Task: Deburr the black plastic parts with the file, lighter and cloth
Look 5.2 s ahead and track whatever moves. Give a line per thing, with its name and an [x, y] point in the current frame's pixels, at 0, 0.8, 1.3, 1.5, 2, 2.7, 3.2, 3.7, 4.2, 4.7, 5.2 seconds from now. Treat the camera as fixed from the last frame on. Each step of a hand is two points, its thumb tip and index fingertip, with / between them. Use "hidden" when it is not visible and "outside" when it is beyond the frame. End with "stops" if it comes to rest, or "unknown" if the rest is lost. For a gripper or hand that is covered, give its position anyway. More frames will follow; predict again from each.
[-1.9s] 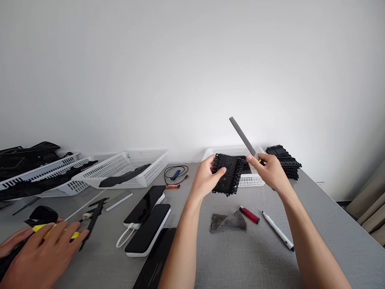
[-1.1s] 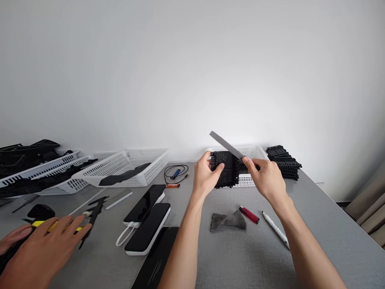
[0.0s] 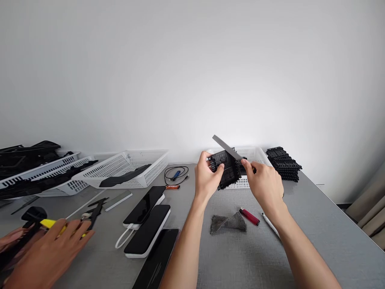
black plastic tray with toothed edges: [227, 169] [228, 168] [225, 167] [223, 166] [223, 166] [229, 167] [235, 169] [230, 169] [229, 164] [226, 164] [225, 163]
flat metal file with black and yellow handle: [237, 157] [227, 166] [237, 156] [244, 152] [246, 152] [256, 152] [263, 149] [257, 148] [229, 165] [234, 161] [236, 161]
left hand: [222, 165]/[214, 158] [226, 165]/[217, 156] [222, 164]/[211, 157] [220, 163]/[209, 157] [219, 162]/[211, 151] [216, 153]/[210, 158] [223, 165]/[219, 154] [227, 165]/[224, 157] [225, 161]/[221, 157] [221, 159]/[215, 154] [220, 159]/[215, 153]
right hand: [244, 159]/[250, 178] [232, 166]/[242, 186] [242, 159]/[248, 175] [247, 157]/[252, 173] [246, 157]/[253, 173] [244, 160]/[248, 165] [250, 159]/[255, 164] [255, 152]/[255, 164] [234, 165]/[250, 175] [239, 161]/[256, 172] [240, 161]/[257, 172]

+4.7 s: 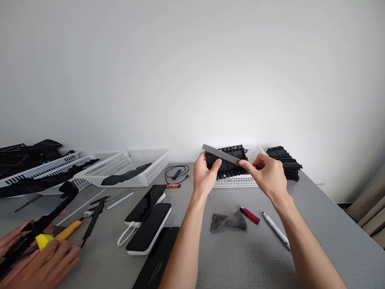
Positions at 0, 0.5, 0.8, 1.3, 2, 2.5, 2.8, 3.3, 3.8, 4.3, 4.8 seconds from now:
black plastic tray with toothed edges: [227, 163] [226, 162] [225, 161] [223, 162] [224, 163] [234, 170] [229, 168] [232, 170] [231, 162] [235, 175] [229, 169]
flat metal file with black and yellow handle: [235, 161] [237, 160] [243, 156] [248, 154] [258, 148] [258, 151] [262, 150] [255, 150] [256, 155] [256, 152] [232, 162]
left hand: [222, 158]/[216, 153] [222, 158]/[216, 152] [221, 158]/[215, 152] [220, 159]/[214, 152] [222, 160]/[216, 153] [229, 166]/[228, 156] [225, 164]/[220, 153] [222, 155]/[222, 154] [218, 154]/[212, 152] [235, 173]/[233, 164] [226, 165]/[219, 155]
right hand: [240, 161]/[257, 172] [242, 160]/[258, 171] [247, 158]/[263, 169] [252, 155]/[266, 168] [262, 149]/[271, 164] [243, 160]/[253, 162] [251, 156]/[252, 160] [245, 159]/[251, 168] [247, 159]/[258, 169] [245, 159]/[247, 162] [235, 166]/[244, 182]

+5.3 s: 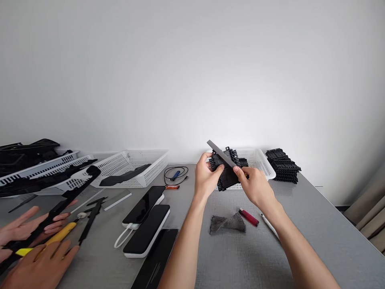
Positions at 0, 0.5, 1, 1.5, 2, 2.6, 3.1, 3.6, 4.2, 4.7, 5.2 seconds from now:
black plastic tray with toothed edges: [227, 170] [226, 170] [224, 170] [224, 170] [224, 169] [224, 170] [225, 168] [229, 167] [227, 163] [228, 168] [231, 157]
flat metal file with black and yellow handle: [232, 164] [234, 162] [236, 161] [234, 162] [232, 164] [237, 161] [246, 157] [246, 157] [251, 159] [256, 161] [267, 155]
left hand: [223, 166]/[215, 157] [223, 166]/[214, 157] [221, 166]/[213, 157] [222, 166]/[213, 156] [222, 164]/[213, 156] [221, 165]/[213, 156] [222, 165]/[216, 156] [225, 164]/[222, 155] [218, 162]/[216, 159] [224, 167]/[217, 166] [217, 157]/[214, 160]
right hand: [235, 167]/[244, 184] [238, 166]/[246, 182] [240, 166]/[247, 183] [238, 167]/[244, 183] [236, 168]/[244, 185] [240, 165]/[245, 181] [241, 162]/[242, 174] [232, 174]/[234, 171] [243, 163]/[242, 170] [243, 164]/[245, 170] [248, 160]/[253, 159]

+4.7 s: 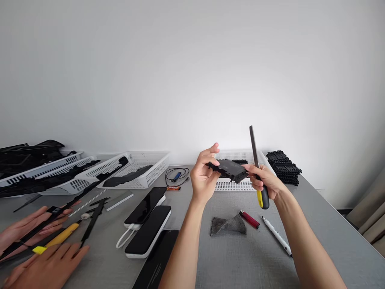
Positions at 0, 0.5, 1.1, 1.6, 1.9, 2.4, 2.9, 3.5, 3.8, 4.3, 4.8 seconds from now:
black plastic tray with toothed edges: [229, 169] [232, 159] [232, 159] [231, 159] [231, 155] [229, 154] [226, 154] [221, 158] [219, 158] [222, 157] [235, 159]
flat metal file with black and yellow handle: [256, 162] [267, 156] [267, 155] [266, 153] [242, 165] [239, 167] [241, 168] [248, 165] [252, 165] [254, 158] hidden
left hand: [225, 168]/[219, 167] [218, 159]/[216, 162] [226, 160]/[223, 157] [222, 161]/[221, 155] [220, 162]/[220, 153] [219, 162]/[218, 153] [216, 162]/[216, 152] [215, 157]/[212, 153] [212, 157]/[208, 153] [215, 157]/[210, 153] [226, 161]/[221, 157]
right hand: [244, 166]/[246, 172] [249, 162]/[254, 161] [248, 162]/[251, 160] [270, 151]/[264, 169] [243, 166]/[262, 180] [241, 167]/[261, 180] [242, 167]/[263, 181] [251, 166]/[272, 178] [253, 166]/[270, 179] [249, 162]/[258, 176] unknown

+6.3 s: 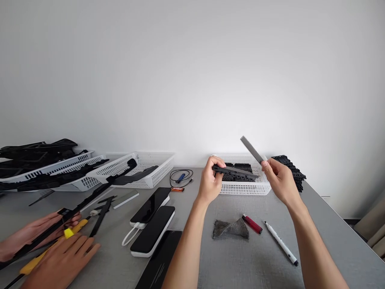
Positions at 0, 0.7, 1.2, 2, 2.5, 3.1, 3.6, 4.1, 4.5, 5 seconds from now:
black plastic tray with toothed edges: [235, 172] [233, 172] [232, 172] [232, 174] [234, 176] [236, 173] [242, 168] [236, 171] stops
flat metal file with black and yellow handle: [260, 160] [250, 177] [252, 177] [261, 168] [262, 169] [265, 165] [277, 163] [265, 165] [256, 172] [255, 177]
left hand: [225, 167]/[221, 169] [220, 169]/[210, 169] [218, 170]/[207, 169] [218, 173]/[207, 169] [219, 178]/[215, 170] [220, 176]/[223, 170] [230, 180]/[227, 150] unknown
right hand: [262, 163]/[264, 175] [252, 177]/[259, 187] [255, 177]/[261, 186] [252, 171]/[263, 181] [246, 177]/[260, 183] [253, 168]/[261, 182] [258, 164]/[264, 172] [249, 169]/[255, 176] [258, 166]/[271, 179] [255, 172]/[277, 183]

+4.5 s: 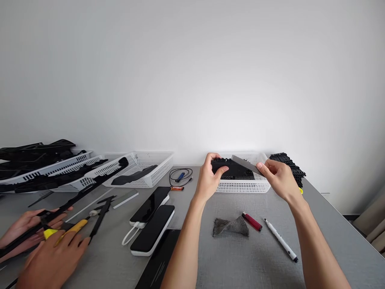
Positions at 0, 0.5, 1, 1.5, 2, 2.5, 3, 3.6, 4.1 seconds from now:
black plastic tray with toothed edges: [232, 169] [233, 170] [234, 170] [230, 170] [232, 170] [233, 171] [232, 168] [217, 168] [217, 168]
flat metal file with black and yellow handle: [256, 169] [254, 175] [254, 175] [261, 174] [276, 158] [258, 165] [259, 166] [277, 189] [285, 224]
left hand: [226, 166]/[220, 159] [229, 171]/[223, 166] [228, 172]/[223, 167] [226, 169]/[216, 165] [227, 168]/[217, 163] [229, 168]/[224, 164] [225, 158]/[217, 154] [200, 152]/[214, 151] [200, 153]/[216, 148]
right hand: [257, 164]/[271, 177] [254, 170]/[276, 181] [254, 170]/[276, 180] [261, 170]/[282, 179] [275, 156]/[275, 170] [245, 169]/[247, 175] [240, 173]/[245, 175] [272, 193]/[270, 195] [284, 225]/[282, 229]

